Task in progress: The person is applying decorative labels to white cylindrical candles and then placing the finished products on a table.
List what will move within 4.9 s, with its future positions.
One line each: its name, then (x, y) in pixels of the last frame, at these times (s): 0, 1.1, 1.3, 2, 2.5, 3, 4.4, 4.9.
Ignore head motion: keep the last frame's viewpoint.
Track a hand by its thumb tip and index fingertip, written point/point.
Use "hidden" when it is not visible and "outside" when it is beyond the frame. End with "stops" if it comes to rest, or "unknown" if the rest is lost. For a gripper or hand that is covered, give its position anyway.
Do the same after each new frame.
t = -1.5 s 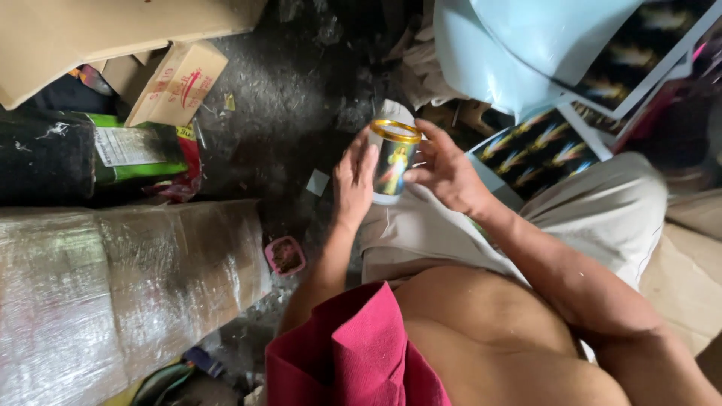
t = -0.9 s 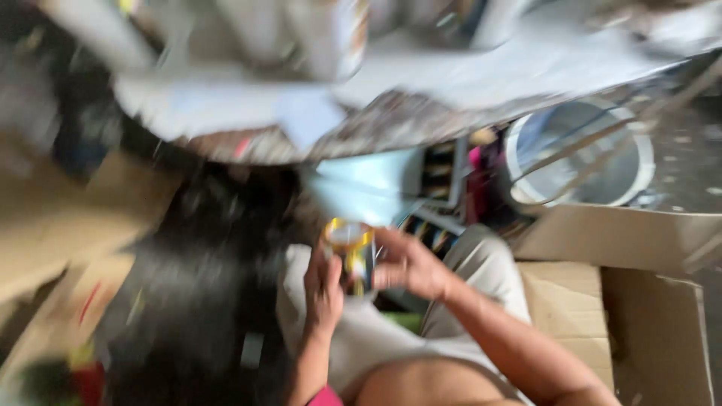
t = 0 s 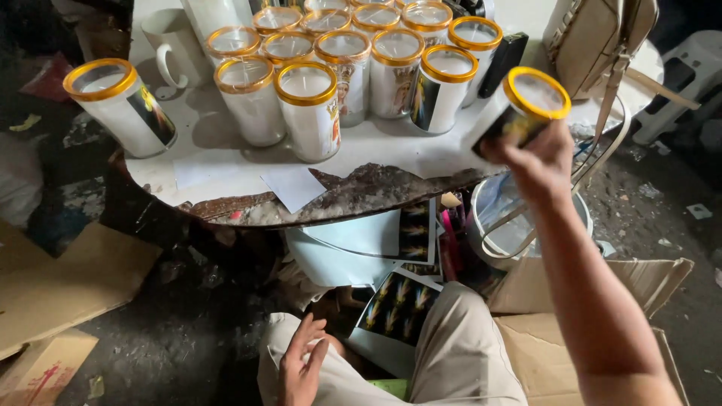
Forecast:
white glass candle with gold rim: (517, 116) (501, 88) (508, 85) hidden hidden hidden hidden hidden
white glass candle with gold rim: hidden hidden hidden hidden hidden (606, 339) (581, 352) (476, 310)
large cardboard box of candles: (587, 338) (587, 338) (587, 338) (587, 338) (608, 403) (603, 391) (621, 349) (586, 343)
left hand: (323, 342)/(310, 314) (309, 250)/(291, 222) (330, 244)/(320, 217) (313, 293)/(307, 276) (311, 312)/(306, 298) (502, 367)/(511, 340) (538, 379)/(549, 346) (487, 342)/(470, 278)
right hand: (490, 148)/(521, 98) (480, 138)/(495, 103) (507, 101)/(517, 80) unknown

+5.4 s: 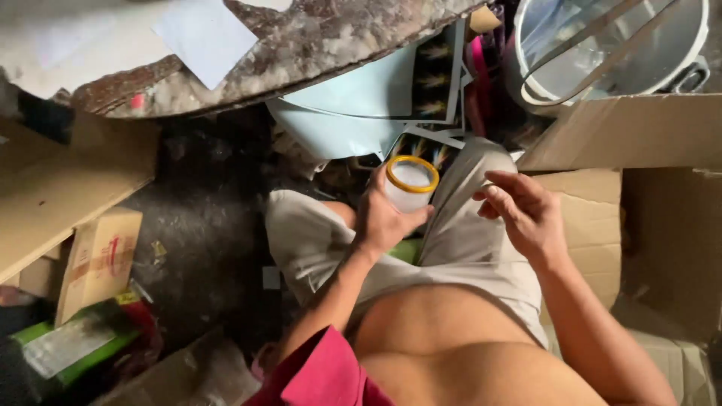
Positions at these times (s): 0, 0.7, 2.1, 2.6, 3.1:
white glass candle with gold rim: (408, 185) (484, 237) (471, 220) (482, 234) (559, 303)
left hand: (432, 220)/(396, 175) (493, 246)/(478, 202) (466, 227)/(463, 191) (483, 252)/(467, 195) (452, 220)/(463, 221)
right hand: (487, 201)/(485, 187) (557, 226)/(546, 193) (555, 219)/(532, 160) (511, 190)/(460, 185) (541, 261)/(490, 215)

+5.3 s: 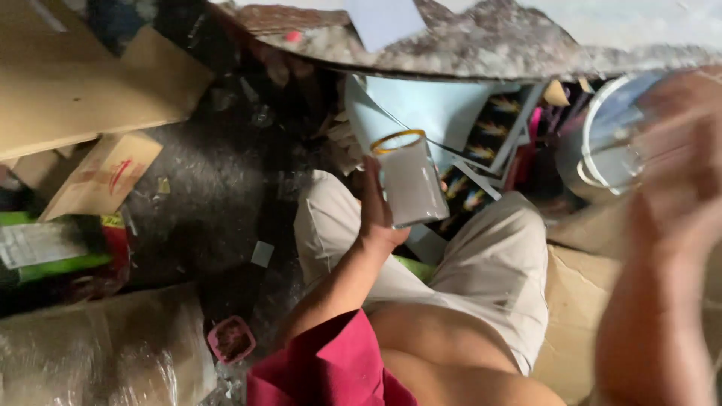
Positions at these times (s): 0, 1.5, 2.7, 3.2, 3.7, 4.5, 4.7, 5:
white glass candle with gold rim: (410, 180) (339, 220) (329, 228) (328, 226) (331, 226) stops
religious picture label with white back: (386, 20) outside (364, 216) (339, 233) (339, 233) (338, 232) (336, 233) (336, 225)
left hand: (367, 156)/(415, 148) (354, 239)/(327, 198) (324, 223)/(325, 215) (329, 232)/(321, 214) (329, 231)/(322, 215) (341, 243)/(331, 223) stops
right hand: (699, 118)/(658, 101) outside (383, 214)/(384, 209) (357, 233)/(359, 228) (357, 232)/(359, 229) (359, 229)/(370, 220) (345, 228)/(364, 218) (349, 212)/(360, 217)

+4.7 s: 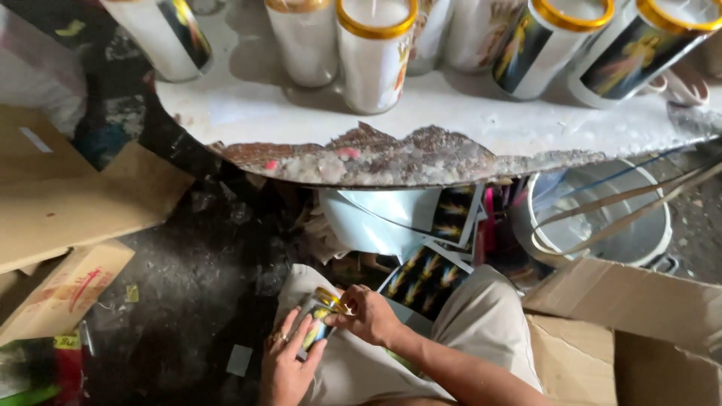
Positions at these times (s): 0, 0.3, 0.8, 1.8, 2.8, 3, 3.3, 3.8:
white glass candle with gold rim: (317, 319) (315, 316) (319, 317) hidden (611, 233) (633, 152) (613, 133) (618, 83)
religious picture label with white back: (317, 326) (316, 318) (321, 322) hidden (576, 249) (602, 162) (581, 144) (585, 93)
left hand: (323, 340)/(311, 317) (323, 335)/(312, 311) (329, 345)/(309, 306) (328, 341)/(304, 287) (322, 340)/(298, 308) (327, 341)/(307, 306) stops
right hand: (325, 320)/(344, 307) (329, 303)/(340, 306) (322, 307)/(329, 291) (342, 333)/(337, 321) (571, 278)/(643, 187) (587, 177)/(684, 108) (563, 157)/(662, 88) (564, 105)/(651, 69)

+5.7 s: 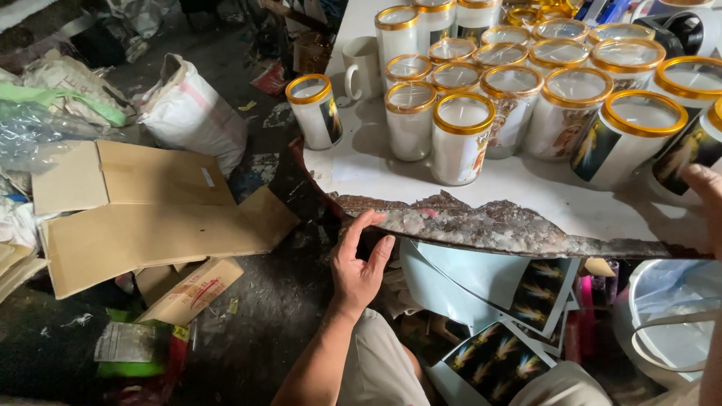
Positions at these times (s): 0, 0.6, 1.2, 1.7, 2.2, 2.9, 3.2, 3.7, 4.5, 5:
white glass candle with gold rim: (694, 152) outside hidden hidden hidden hidden hidden hidden hidden hidden
white glass candle with gold rim: hidden hidden hidden hidden outside outside outside outside (500, 364) outside
left hand: (387, 239)/(371, 211) (403, 236)/(389, 211) (377, 332)/(367, 312) (424, 339)/(419, 314) outside outside outside outside (502, 393)/(486, 326) outside/(542, 371)
right hand: (650, 209)/(675, 157) (687, 165)/outside outside outside outside outside outside outside (543, 392)/(542, 368) (556, 370)/(508, 355)

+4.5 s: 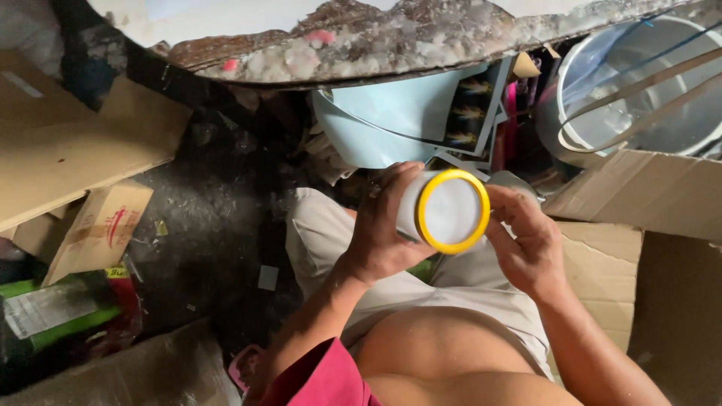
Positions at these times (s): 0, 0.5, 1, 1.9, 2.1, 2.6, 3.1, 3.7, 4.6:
white glass candle with gold rim: (442, 210) (500, 239) (453, 225) (437, 203) (405, 195) (403, 193) (416, 207) (437, 175) (458, 94)
left hand: (447, 231)/(421, 172) (504, 264)/(486, 200) (461, 243)/(424, 194) (442, 241)/(411, 184) (411, 219)/(393, 180) (363, 184)/(407, 180) (400, 207)/(411, 187) (385, 170)/(407, 134) (423, 78)/(454, 63)
right hand: (485, 215)/(482, 194) (495, 189)/(447, 189) (455, 223)/(449, 235) (463, 252)/(440, 222) (483, 214)/(461, 177) (435, 237)/(424, 179) (428, 228)/(437, 157) outside outside

